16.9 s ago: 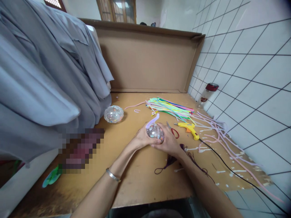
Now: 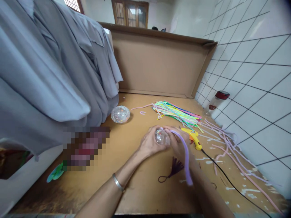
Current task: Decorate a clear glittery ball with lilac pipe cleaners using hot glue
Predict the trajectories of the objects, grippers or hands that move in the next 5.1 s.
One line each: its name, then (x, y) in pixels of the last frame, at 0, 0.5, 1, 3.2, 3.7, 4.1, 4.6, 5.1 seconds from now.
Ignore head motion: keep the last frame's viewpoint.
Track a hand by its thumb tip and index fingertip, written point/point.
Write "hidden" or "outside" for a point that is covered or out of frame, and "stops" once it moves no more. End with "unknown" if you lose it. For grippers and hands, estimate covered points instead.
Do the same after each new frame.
lilac pipe cleaner: (184, 147) (191, 140) (189, 139) (187, 136) (189, 135) stops

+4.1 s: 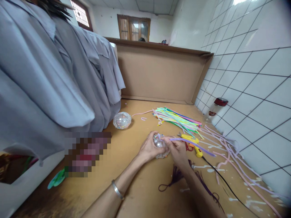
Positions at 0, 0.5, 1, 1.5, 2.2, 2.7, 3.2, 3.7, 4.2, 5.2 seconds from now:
clear glittery ball: (160, 144) (160, 143) (160, 144) (160, 142) (158, 144) (159, 143) (159, 142) (158, 143) (159, 143) (160, 133)
lilac pipe cleaner: (188, 142) (189, 141) (189, 141) (189, 140) (137, 116) (151, 111) (155, 106) (156, 108) (157, 109) (149, 111)
left hand: (165, 150)/(158, 134) (166, 148)/(161, 135) (167, 148)/(162, 136) (166, 152)/(161, 136) (162, 139)/(155, 133) (160, 142)/(158, 133) (160, 137)/(159, 133) (161, 138)/(159, 134) (160, 137)/(161, 135) (163, 135)/(157, 123)
right hand: (166, 139)/(160, 140) (166, 138)/(161, 140) (167, 137)/(161, 139) (167, 137)/(161, 140) (154, 156)/(156, 132) (156, 154)/(158, 131) (161, 154)/(163, 128) (160, 153)/(159, 132) (161, 154)/(160, 133) (158, 142)/(163, 124)

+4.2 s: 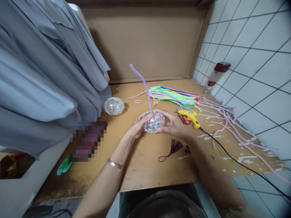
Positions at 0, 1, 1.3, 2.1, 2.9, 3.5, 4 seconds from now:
clear glittery ball: (154, 121) (154, 112) (153, 111) (154, 114) (153, 112) (149, 109) (154, 113)
lilac pipe cleaner: (145, 85) (137, 90) (145, 97) (172, 127) (169, 135) (169, 127) (175, 131)
left hand: (153, 115)/(155, 114) (156, 113)/(151, 103) (158, 115)/(152, 102) (161, 119)/(155, 104) (161, 120)/(156, 109) (157, 117)/(152, 105) (161, 120)/(158, 106)
right hand: (156, 131)/(153, 111) (152, 121)/(156, 101) (153, 121)/(157, 102) (155, 121)/(158, 108) (162, 119)/(160, 114) (157, 119)/(157, 108) (162, 114)/(157, 111)

